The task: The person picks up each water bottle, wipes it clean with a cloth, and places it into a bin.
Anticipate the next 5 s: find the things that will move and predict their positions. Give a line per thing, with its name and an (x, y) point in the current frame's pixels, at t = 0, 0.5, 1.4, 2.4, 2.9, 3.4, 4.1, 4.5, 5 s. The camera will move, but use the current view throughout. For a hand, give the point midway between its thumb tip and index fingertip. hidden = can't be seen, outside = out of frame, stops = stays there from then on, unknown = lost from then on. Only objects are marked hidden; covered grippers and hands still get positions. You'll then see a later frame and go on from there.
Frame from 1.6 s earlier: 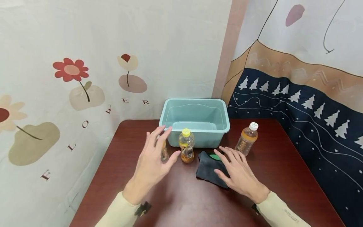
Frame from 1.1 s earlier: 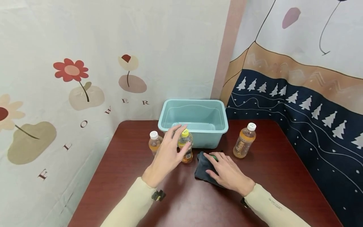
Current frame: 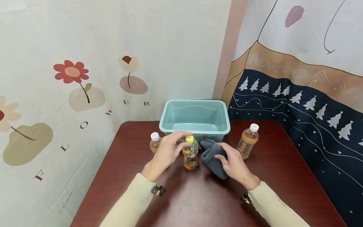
dark gray cloth: (213, 158) (206, 155) (202, 157) (207, 175) (207, 174) (206, 171) (204, 159) stops
left hand: (186, 140) (188, 145) (188, 147) stops
right hand: (209, 151) (201, 147) (192, 150) (196, 167) (194, 165) (194, 158) (193, 147) (189, 149) (192, 151)

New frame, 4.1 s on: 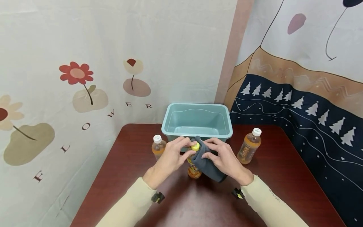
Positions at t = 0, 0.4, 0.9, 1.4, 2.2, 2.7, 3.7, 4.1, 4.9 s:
dark gray cloth: (208, 162) (204, 161) (206, 161) (210, 172) (210, 180) (211, 175) (208, 163) (208, 163) (210, 179)
right hand: (195, 150) (192, 152) (195, 154) (197, 163) (197, 171) (197, 164) (193, 154) (194, 155) (197, 170)

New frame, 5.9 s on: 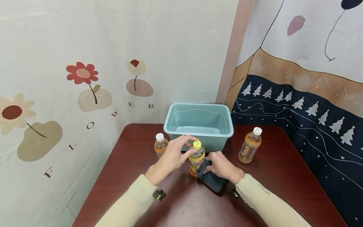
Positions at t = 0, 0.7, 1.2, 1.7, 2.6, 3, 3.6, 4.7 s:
dark gray cloth: (212, 178) (212, 164) (211, 162) (212, 162) (217, 158) (215, 161) (211, 163) (212, 177)
right hand: (197, 168) (198, 153) (197, 151) (198, 152) (205, 149) (201, 147) (198, 153) (199, 168)

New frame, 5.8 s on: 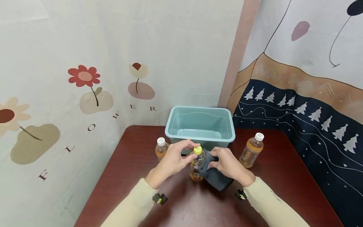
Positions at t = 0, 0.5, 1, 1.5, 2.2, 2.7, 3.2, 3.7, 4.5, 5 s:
dark gray cloth: (214, 173) (211, 164) (208, 165) (213, 173) (211, 182) (214, 175) (211, 165) (210, 166) (212, 183) (212, 179)
right hand: (200, 162) (198, 154) (196, 157) (200, 164) (200, 174) (199, 164) (197, 154) (197, 157) (200, 174) (197, 169)

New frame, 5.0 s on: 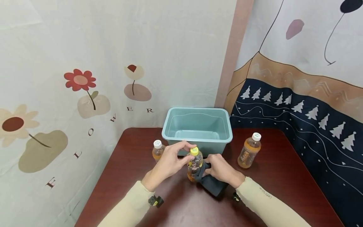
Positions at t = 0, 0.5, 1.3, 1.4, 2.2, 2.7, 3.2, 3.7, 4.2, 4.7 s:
dark gray cloth: (210, 181) (213, 171) (210, 166) (211, 166) (216, 162) (204, 164) (208, 169) (209, 182) (209, 182) (211, 171)
right hand: (195, 171) (196, 158) (195, 155) (196, 155) (204, 152) (191, 156) (195, 159) (195, 173) (194, 172) (194, 159)

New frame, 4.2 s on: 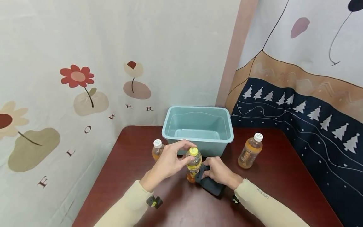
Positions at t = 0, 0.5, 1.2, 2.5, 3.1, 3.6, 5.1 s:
dark gray cloth: (209, 183) (212, 172) (208, 168) (209, 182) (212, 172) (206, 166) (209, 183)
right hand: (194, 173) (195, 160) (194, 157) (195, 175) (196, 160) (191, 156) (194, 175)

